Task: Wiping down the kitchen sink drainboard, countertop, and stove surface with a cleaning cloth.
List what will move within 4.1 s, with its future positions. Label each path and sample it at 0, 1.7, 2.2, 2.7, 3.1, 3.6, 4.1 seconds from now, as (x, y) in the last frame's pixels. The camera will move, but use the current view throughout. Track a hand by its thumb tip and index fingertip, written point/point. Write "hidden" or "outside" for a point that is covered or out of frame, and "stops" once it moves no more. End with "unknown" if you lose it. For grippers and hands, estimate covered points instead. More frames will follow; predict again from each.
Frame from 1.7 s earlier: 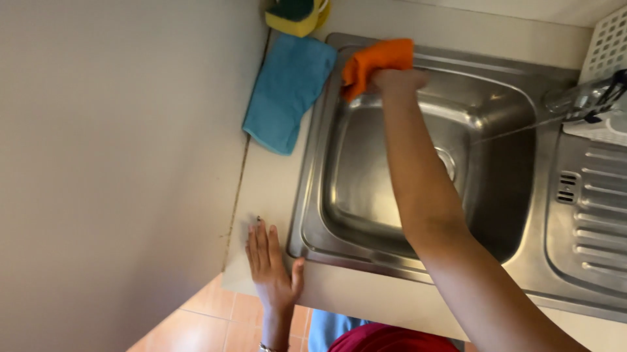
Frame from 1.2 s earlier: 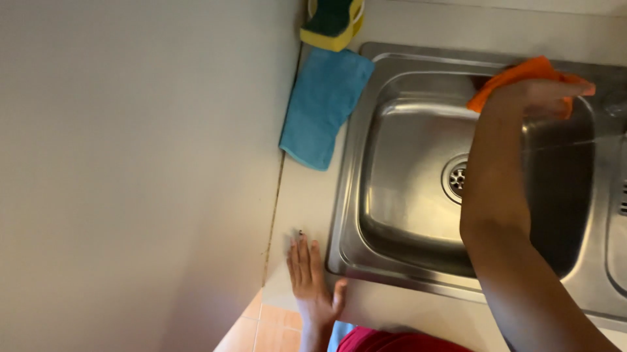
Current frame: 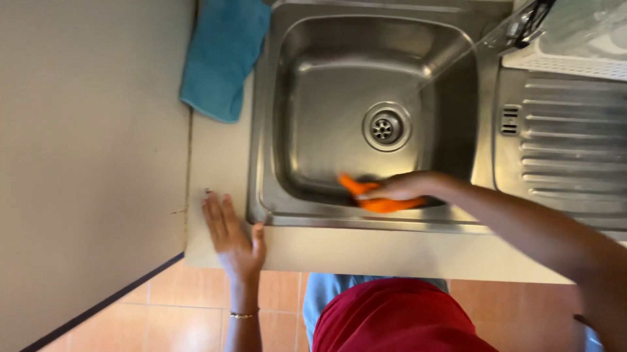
orange cleaning cloth: (382, 197) (488, 225) (233, 220) outside (598, 170) (543, 197) (494, 165)
left hand: (266, 227)/(229, 197) (228, 259)/(226, 222) (217, 285)/(213, 244) (341, 277)/(332, 249) (428, 245)/(414, 220) (423, 242)/(418, 223) (431, 244)/(423, 221)
right hand: (363, 196)/(370, 204) (443, 237)/(469, 217) (223, 265)/(209, 239) outside (561, 183)/(581, 158) (522, 217)/(539, 185) (475, 183)/(484, 151)

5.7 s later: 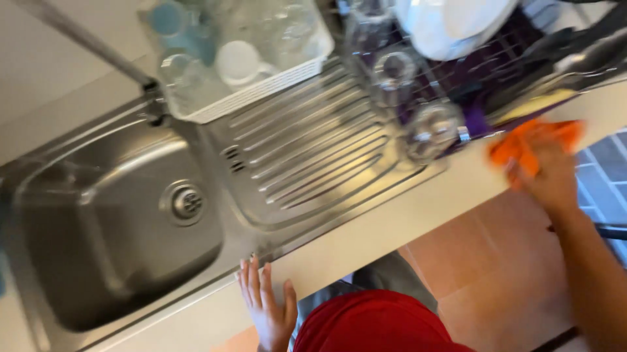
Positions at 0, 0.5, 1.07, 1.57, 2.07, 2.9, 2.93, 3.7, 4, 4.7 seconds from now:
orange cleaning cloth: (533, 145) (533, 150) (541, 150) (455, 190) (278, 160) (257, 207) (262, 213) (247, 190) (335, 155) (279, 196)
left hand: (284, 283)/(267, 268) (373, 230)/(354, 218) (370, 225)/(349, 217) (372, 230)/(347, 219) (254, 281)/(224, 272) (200, 269)/(173, 261) (202, 267)/(176, 258) (228, 263)/(206, 253) (220, 264)/(208, 251) (249, 274)/(240, 262)
right hand: (500, 178)/(501, 159) (542, 160)/(556, 138) (513, 194)/(520, 161) (435, 217)/(439, 197) (254, 179)/(250, 148) (244, 245)/(228, 213) (251, 253)/(232, 223) (242, 227)/(221, 204) (310, 179)/(305, 147) (273, 226)/(249, 204)

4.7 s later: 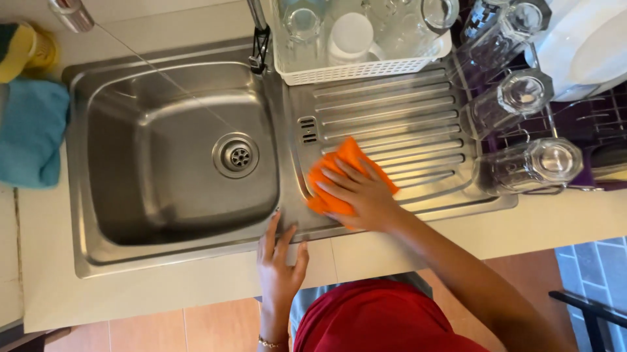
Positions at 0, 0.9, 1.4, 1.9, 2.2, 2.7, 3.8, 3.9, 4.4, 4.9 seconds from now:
orange cleaning cloth: (348, 178) (383, 222) (191, 262) (322, 247) (274, 184) (303, 243) (308, 140) (278, 203) (156, 243) (194, 26)
left hand: (301, 243)/(294, 229) (210, 275)/(203, 261) (162, 255)/(150, 240) (151, 255)/(148, 241) (147, 254)/(146, 241) (152, 252)/(149, 240) (145, 254)/(138, 239) (129, 260)/(123, 245) (47, 287)/(57, 266) outside
right hand: (331, 205)/(318, 177) (361, 249)/(359, 219) (172, 299)/(158, 270) (313, 281)/(313, 257) (254, 203)/(248, 174) (288, 260)/(295, 229) (291, 154)/(297, 120) (259, 222)/(254, 195) (149, 258)/(123, 242) (153, 20)/outside

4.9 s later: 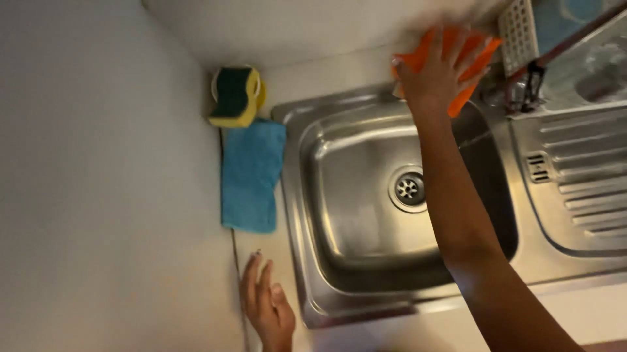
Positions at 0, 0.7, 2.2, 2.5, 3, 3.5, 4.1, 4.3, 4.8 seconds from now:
orange cleaning cloth: (446, 66) (421, 79) (374, 75) (321, 103) (300, 130) (361, 293) (281, 252) (303, 343) (333, 334)
blue folded cloth: (252, 175) (252, 175) (251, 188) (248, 181) (247, 180) (249, 179) stops
left hand: (273, 289)/(270, 264) (250, 228)/(248, 217) (287, 173)/(258, 153) (275, 166)/(256, 146) (239, 182)/(236, 157) (248, 176)/(240, 156) outside outside outside
right hand: (398, 62)/(440, 31) (388, 74)/(406, 57) (344, 78)/(356, 59) (302, 128)/(300, 104) (288, 155)/(283, 132) (367, 334)/(349, 326) (269, 290)/(247, 277) outside outside

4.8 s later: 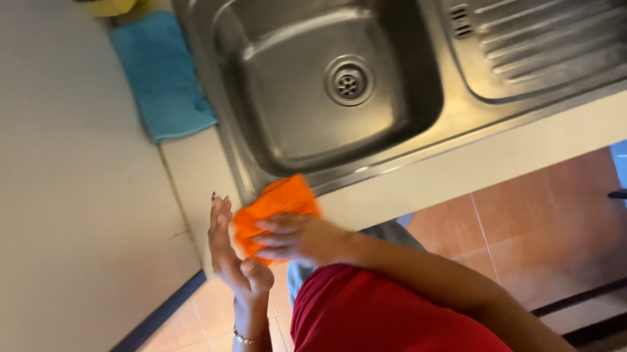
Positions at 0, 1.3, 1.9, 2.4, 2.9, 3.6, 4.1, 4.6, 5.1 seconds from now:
orange cleaning cloth: (276, 217) (598, 109) (463, 68) (452, 13) (523, 120) (473, 136) (293, 210) (406, 148) (515, 146)
left hand: (245, 265)/(223, 216) (391, 219)/(375, 198) (399, 209)/(381, 187) (364, 215)/(346, 198) (358, 216)/(346, 201) (289, 232)/(281, 215) (234, 239)/(227, 213) (238, 204)/(235, 189) (288, 171)/(292, 157)
right hand: (285, 253)/(263, 248) (560, 147)/(562, 117) (437, 98)/(434, 67) (427, 48)/(419, 23) (499, 142)/(501, 121) (434, 157)/(434, 139) (284, 247)/(268, 226) (419, 155)/(400, 146) (492, 172)/(480, 163)

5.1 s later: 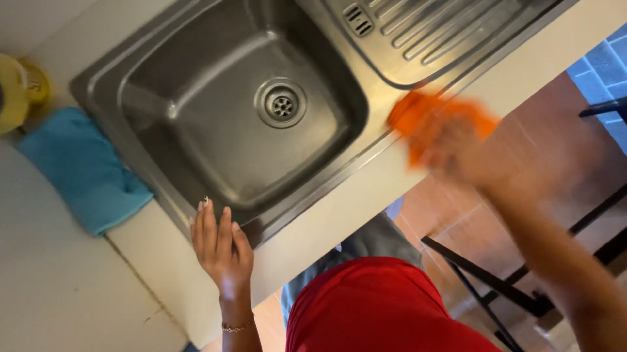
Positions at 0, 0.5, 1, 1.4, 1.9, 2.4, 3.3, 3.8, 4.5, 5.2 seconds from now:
orange cleaning cloth: (439, 126) (398, 136) outside (370, 41) outside outside outside outside outside outside
left hand: (229, 225)/(228, 210) (328, 169)/(314, 161) (327, 163)/(322, 173) (326, 165)/(316, 173) (312, 162)/(308, 177) (556, 44)/(534, 48) outside outside outside outside
right hand: (427, 157)/(415, 151) (400, 164)/(389, 150) outside (368, 73)/(362, 44) (602, 3)/outside outside/(626, 6) outside outside outside outside

